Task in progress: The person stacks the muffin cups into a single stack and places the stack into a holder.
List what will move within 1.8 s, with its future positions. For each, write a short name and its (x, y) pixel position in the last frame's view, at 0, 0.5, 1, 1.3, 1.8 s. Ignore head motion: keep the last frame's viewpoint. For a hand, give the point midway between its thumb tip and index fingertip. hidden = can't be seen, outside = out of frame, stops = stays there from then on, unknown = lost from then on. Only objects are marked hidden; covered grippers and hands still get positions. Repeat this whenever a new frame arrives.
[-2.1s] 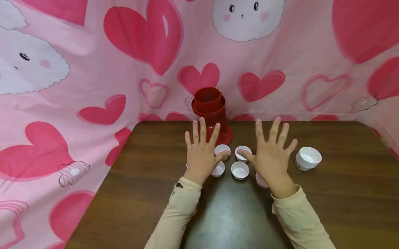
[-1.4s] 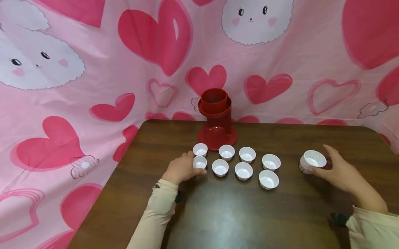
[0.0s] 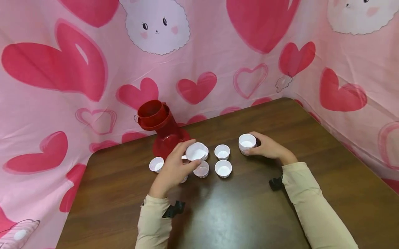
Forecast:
white paper muffin cup: (196, 153) (243, 138) (249, 138) (247, 140) hidden
left hand: (199, 152) (246, 135) (252, 137) (250, 140) (241, 145)

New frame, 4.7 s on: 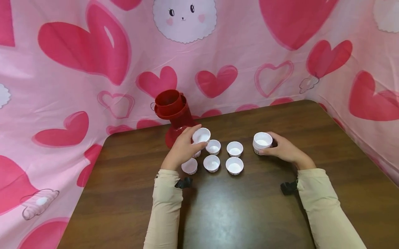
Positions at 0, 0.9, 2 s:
white paper muffin cup: (201, 137) (260, 135) (263, 141)
left hand: (205, 135) (266, 133) (265, 139)

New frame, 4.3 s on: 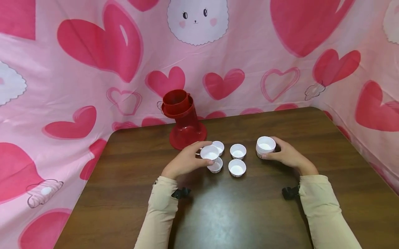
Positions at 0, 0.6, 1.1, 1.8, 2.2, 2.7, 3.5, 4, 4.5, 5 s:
white paper muffin cup: (209, 154) (246, 142) (260, 141) (266, 145) (267, 145) hidden hidden hidden hidden hidden
white paper muffin cup: (198, 149) (198, 149) (198, 149) (198, 149) (198, 149) (198, 149) (197, 150) (197, 149) (197, 140) (210, 135)
left hand: (213, 154) (250, 141) (264, 140) (270, 145) (269, 145) (249, 136) (200, 148) (199, 149) (199, 140) (211, 134)

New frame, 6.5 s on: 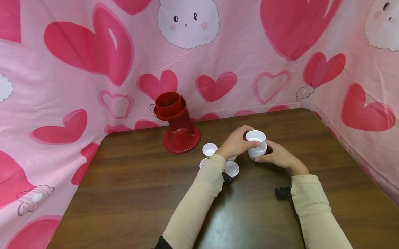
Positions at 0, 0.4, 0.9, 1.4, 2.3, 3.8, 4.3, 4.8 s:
white paper muffin cup: (255, 138) (258, 144) (258, 146) (258, 146) hidden hidden hidden hidden
white paper muffin cup: (209, 150) (209, 150) (209, 150) (209, 150) (209, 150) (220, 141) (243, 140) (260, 141)
left hand: (259, 138) (262, 143) (261, 145) (257, 146) (204, 147) (223, 141) (246, 140) (263, 140)

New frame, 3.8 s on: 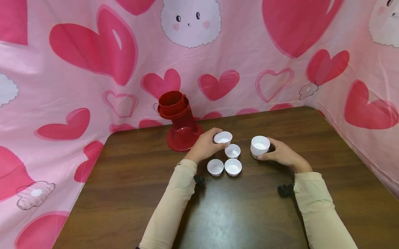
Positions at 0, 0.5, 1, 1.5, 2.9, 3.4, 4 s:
white paper muffin cup: (223, 139) (245, 138) (262, 139) (262, 143) hidden hidden hidden
white paper muffin cup: (215, 167) (215, 167) hidden hidden (217, 169) (216, 168) (229, 149)
left hand: (226, 139) (248, 138) (266, 139) (264, 142) (220, 162) (218, 167) (232, 147)

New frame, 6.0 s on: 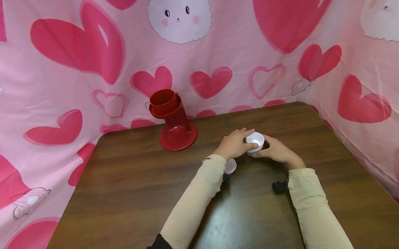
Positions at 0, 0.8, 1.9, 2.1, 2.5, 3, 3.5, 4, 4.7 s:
white paper muffin cup: hidden (227, 150) (246, 130) (252, 133) (255, 137) (255, 140) hidden hidden hidden
white paper muffin cup: (230, 166) (230, 166) (230, 166) (230, 166) (230, 166) (230, 166) (230, 166) (236, 166) (242, 167)
left hand: (258, 138) (228, 149) (250, 129) (256, 132) (260, 136) (257, 140) (246, 149) (236, 168) (242, 166)

